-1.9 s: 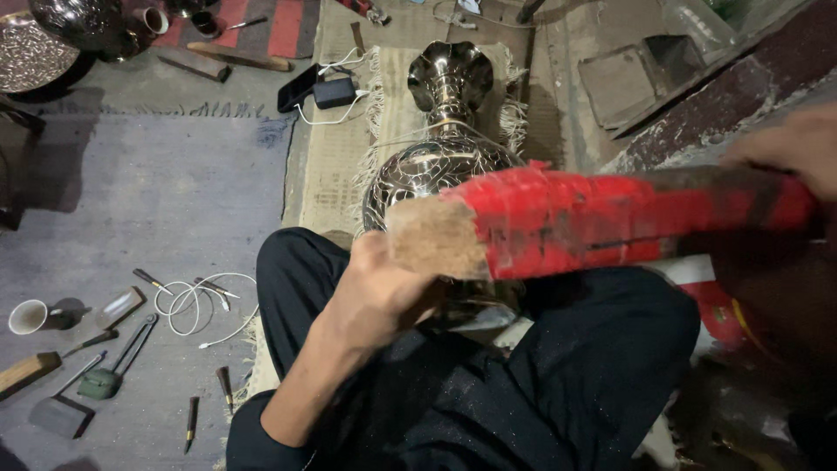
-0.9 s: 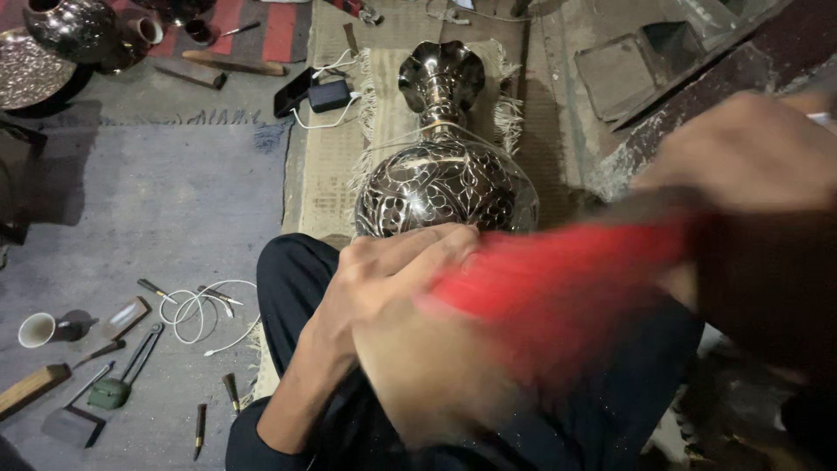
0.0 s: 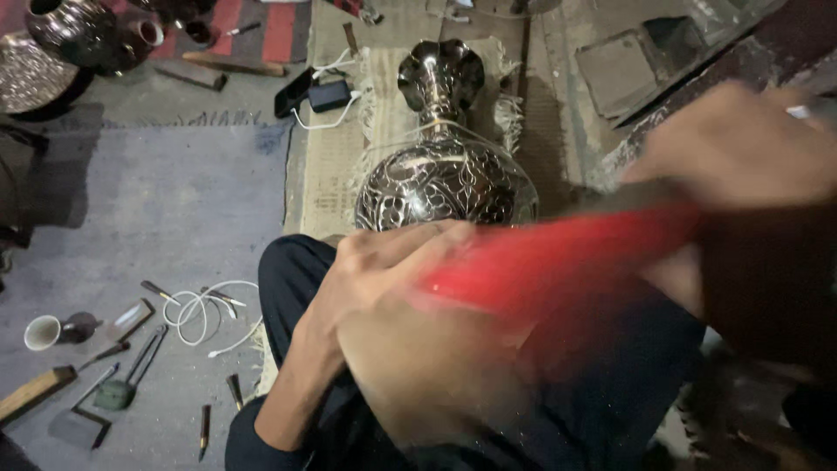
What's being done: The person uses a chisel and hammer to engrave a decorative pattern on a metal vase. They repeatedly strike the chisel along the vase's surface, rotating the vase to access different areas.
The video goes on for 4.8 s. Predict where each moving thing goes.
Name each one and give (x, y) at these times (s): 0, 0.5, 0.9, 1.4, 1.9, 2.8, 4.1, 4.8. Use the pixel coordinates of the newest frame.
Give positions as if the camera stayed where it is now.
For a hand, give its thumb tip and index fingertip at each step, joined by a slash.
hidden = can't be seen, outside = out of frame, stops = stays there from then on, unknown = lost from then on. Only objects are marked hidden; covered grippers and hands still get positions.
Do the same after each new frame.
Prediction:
wooden striking stick with red tape: (549, 288) (534, 252) (603, 284) (793, 235) (809, 269) (827, 283) (830, 298) outside
metal engraving chisel: hidden hidden hidden (460, 240) (583, 238) hidden (605, 302) (606, 305)
left hand: (439, 296)/(458, 241) (444, 287)/(466, 233) (438, 276)/(461, 231) (453, 262)/(468, 219) (510, 240)/(575, 213) (565, 253)/(605, 259) (536, 260)/(607, 253) (538, 257)/(610, 247)
right hand: (629, 242)/(645, 180) (623, 236)/(654, 180) (619, 228)/(665, 188) (755, 211)/(774, 205) (808, 356)/(817, 242) (725, 257)/(766, 226) (749, 260)/(772, 237) (747, 261)/(767, 265)

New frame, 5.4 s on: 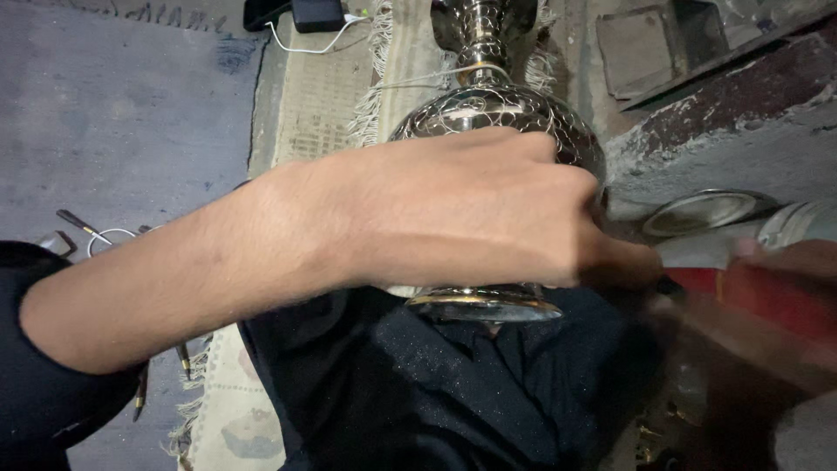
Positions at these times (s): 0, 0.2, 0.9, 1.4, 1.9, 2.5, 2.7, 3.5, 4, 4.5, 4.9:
wooden striking stick with red tape: (778, 307) (758, 302) (803, 310) (793, 312) (783, 299) (788, 301) (771, 302) (745, 296) (789, 316) (746, 318) (773, 315)
left hand: (579, 245)/(654, 245) (583, 245)/(643, 247) (597, 271)/(704, 268) (592, 244)/(668, 257) (601, 250)/(661, 261) (588, 246)/(645, 256) (590, 251)/(651, 259) (568, 252)/(633, 247) (608, 256)/(689, 257) (566, 258)/(604, 248) (575, 263)/(632, 252)
right hand: (754, 261)/(769, 268) (749, 260)/(766, 264) (745, 275)/(761, 279) (729, 275)/(745, 282) (720, 271)/(732, 260) (722, 271)/(734, 268) (717, 272)/(730, 271) (731, 278)/(741, 278) (740, 287)/(742, 288) (731, 287)/(738, 282) (733, 288)/(748, 285)

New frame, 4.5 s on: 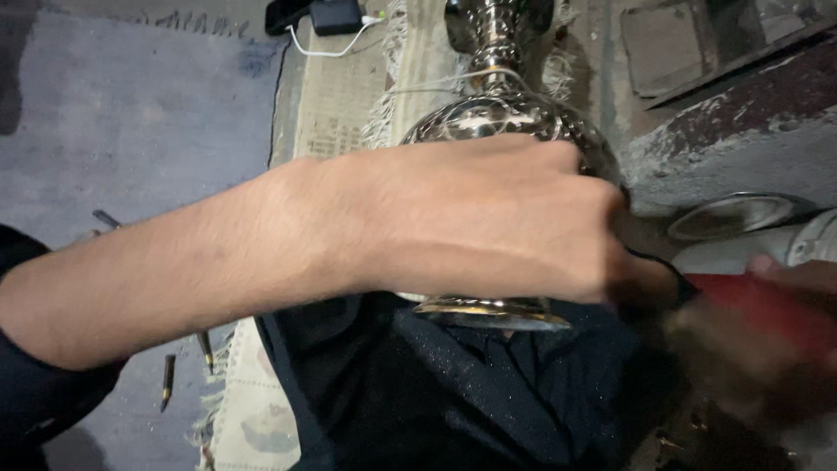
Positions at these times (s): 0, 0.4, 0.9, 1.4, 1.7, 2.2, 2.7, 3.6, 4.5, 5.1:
wooden striking stick with red tape: (778, 327) (808, 325) (807, 344) (816, 339) outside (829, 338) (814, 334) hidden (604, 182) (558, 199)
left hand: (580, 266)/(619, 256) (589, 271)/(649, 261) (581, 271)/(650, 259) (582, 253)/(644, 250) (605, 259)/(684, 261) (573, 262)/(618, 250) (577, 267)/(635, 263) (564, 231)/(621, 174) (447, 271)/(459, 217) (478, 271)/(504, 207)
right hand: (762, 294)/(770, 289) (764, 295)/(781, 292) (747, 294)/(774, 288) (768, 307)/(770, 304) (779, 305)/(783, 306) (770, 307)/(791, 309) (759, 307)/(773, 305) (747, 269)/(800, 251) (720, 168)/(750, 70) (736, 162)/(719, 80)

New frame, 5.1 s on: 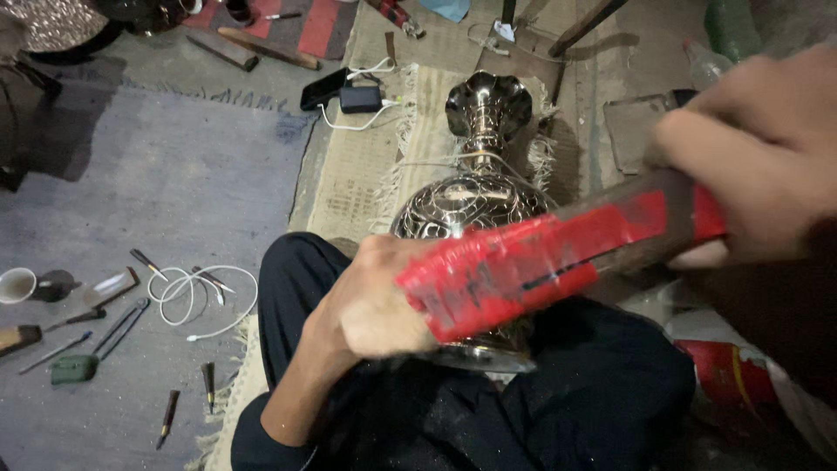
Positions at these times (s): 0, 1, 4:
left hand: (468, 317)/(491, 261) (447, 305)/(476, 258) (441, 276)/(510, 244)
right hand: (706, 233)/(682, 164) (613, 258)/(660, 176) unknown

